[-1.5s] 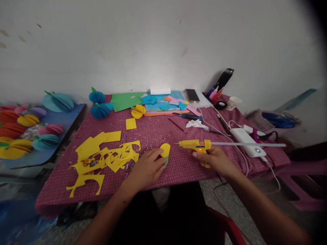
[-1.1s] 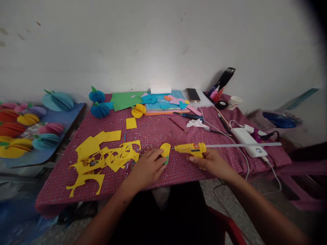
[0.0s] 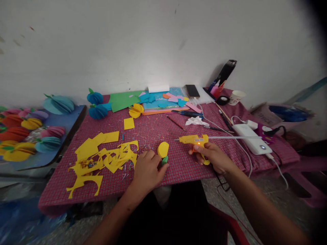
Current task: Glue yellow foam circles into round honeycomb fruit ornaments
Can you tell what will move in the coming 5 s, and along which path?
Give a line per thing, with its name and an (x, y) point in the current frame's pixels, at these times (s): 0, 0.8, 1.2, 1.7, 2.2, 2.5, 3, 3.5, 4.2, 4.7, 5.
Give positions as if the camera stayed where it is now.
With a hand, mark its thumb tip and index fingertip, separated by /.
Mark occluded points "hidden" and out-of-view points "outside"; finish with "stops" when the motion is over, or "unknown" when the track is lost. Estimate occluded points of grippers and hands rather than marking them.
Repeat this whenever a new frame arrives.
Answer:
yellow hot glue gun: (197, 142) (213, 138) stops
folded yellow foam circle ornament: (163, 149) (165, 148) (161, 146) (158, 144) (157, 144) (158, 146) (163, 144) (168, 148) (169, 150) (162, 147) (162, 148)
left hand: (167, 164)/(160, 165) (162, 148)/(159, 152) (158, 144)/(155, 149) (158, 141)/(154, 145) (155, 141)/(152, 145) (155, 141)/(152, 145) (156, 140)/(154, 144) (162, 146)/(163, 141) (162, 151)/(166, 147) (162, 147)/(163, 135) (162, 150)/(163, 136)
right hand: (193, 146)/(191, 153) (216, 140)/(222, 145) (179, 152)/(173, 147) (166, 147)/(161, 147) (166, 146)/(161, 147) (165, 145)/(163, 145) (168, 143)/(165, 139) (175, 146)/(171, 143) (175, 148)/(169, 145) (163, 142)/(162, 138) (164, 148)/(158, 141)

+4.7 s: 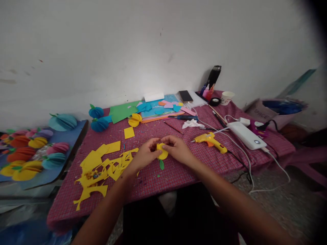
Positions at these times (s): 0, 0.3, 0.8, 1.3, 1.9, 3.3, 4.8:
folded yellow foam circle ornament: (162, 151) (162, 152) (162, 152) (162, 153) (163, 152) (172, 154) (171, 154)
left hand: (162, 151)/(162, 140) (162, 154)/(162, 141) (162, 155)/(162, 141) (163, 155)/(163, 141) (163, 155)/(163, 141) (166, 153)/(171, 149) (163, 166)/(164, 162)
right hand: (162, 146)/(161, 143) (164, 152)/(157, 146) (163, 153)/(157, 145) (165, 152)/(159, 145) (166, 152)/(161, 146) (179, 152)/(179, 155) (178, 160)/(172, 157)

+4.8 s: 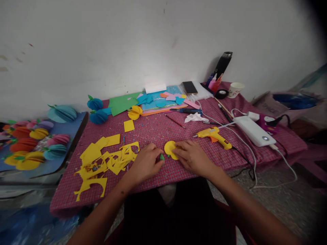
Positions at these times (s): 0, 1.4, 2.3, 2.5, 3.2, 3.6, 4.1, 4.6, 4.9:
yellow hot glue gun: (213, 135) (213, 135) (213, 135) (213, 135) (211, 134) (221, 128) (201, 139) (188, 140) (188, 144)
small green foam leaf: (162, 158) (165, 158) (170, 167) (170, 169) (168, 164) hidden hidden hidden hidden
left hand: (163, 160)/(164, 157) (165, 160)/(163, 162) (173, 170)/(171, 170) (171, 172)/(169, 175) (164, 167)/(164, 175) (169, 173)/(173, 174) stops
right hand: (179, 155)/(172, 152) (179, 155)/(172, 152) (172, 173)/(171, 173) (173, 172)/(176, 176) (218, 141)/(217, 138) (218, 139)/(219, 136) (196, 148)/(194, 144) (186, 147)/(183, 147) (190, 149)/(188, 152)

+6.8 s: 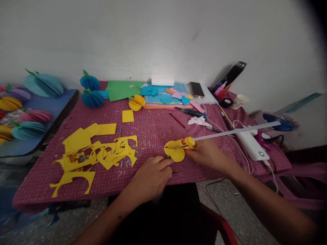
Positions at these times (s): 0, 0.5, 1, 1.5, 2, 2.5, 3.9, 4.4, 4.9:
yellow hot glue gun: hidden (187, 141) (191, 142) (196, 143) (196, 146) (192, 150) (202, 151) (195, 152) (192, 152)
left hand: (169, 175)/(170, 176) (169, 175)/(170, 176) (169, 175)/(170, 176) (169, 175)/(171, 175) (170, 175)/(171, 176) (170, 175)/(171, 175) (173, 155)/(166, 163) (170, 155)/(168, 162) (169, 155)/(168, 162)

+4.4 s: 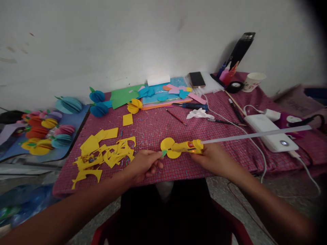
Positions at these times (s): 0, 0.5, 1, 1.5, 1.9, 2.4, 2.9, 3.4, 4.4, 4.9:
yellow hot glue gun: (190, 147) (188, 147) (186, 147) (185, 148) (187, 147) (188, 146) (185, 148) (184, 147) (182, 146) (189, 145)
left hand: (164, 152)/(163, 160) (163, 153)/(163, 159) (162, 151)/(162, 158) (162, 152)/(163, 159) (165, 152)/(163, 160) (165, 153)/(163, 160) (166, 152)/(164, 160) (160, 160)/(164, 154) stops

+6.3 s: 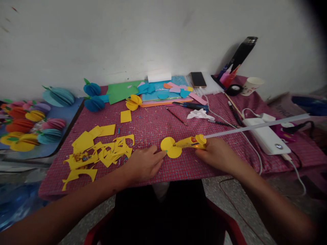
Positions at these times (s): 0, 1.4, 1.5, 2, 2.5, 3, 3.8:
yellow hot glue gun: (194, 142) (213, 130) (215, 131) stops
folded yellow foam circle ornament: (171, 148) (171, 148) (171, 148) (171, 148) (170, 148) (167, 144) (160, 143)
left hand: (161, 161)/(165, 155) (160, 160)/(164, 155) (160, 160)/(164, 154) (161, 159)/(164, 154) (160, 159)/(163, 155) (159, 155)/(163, 154) (159, 153)/(155, 156)
right hand: (198, 149)/(200, 154) (218, 133)/(216, 133) (209, 139)/(205, 138) (185, 149)/(179, 149) (180, 151)/(177, 145) (172, 149)/(163, 134) (164, 144)/(164, 134)

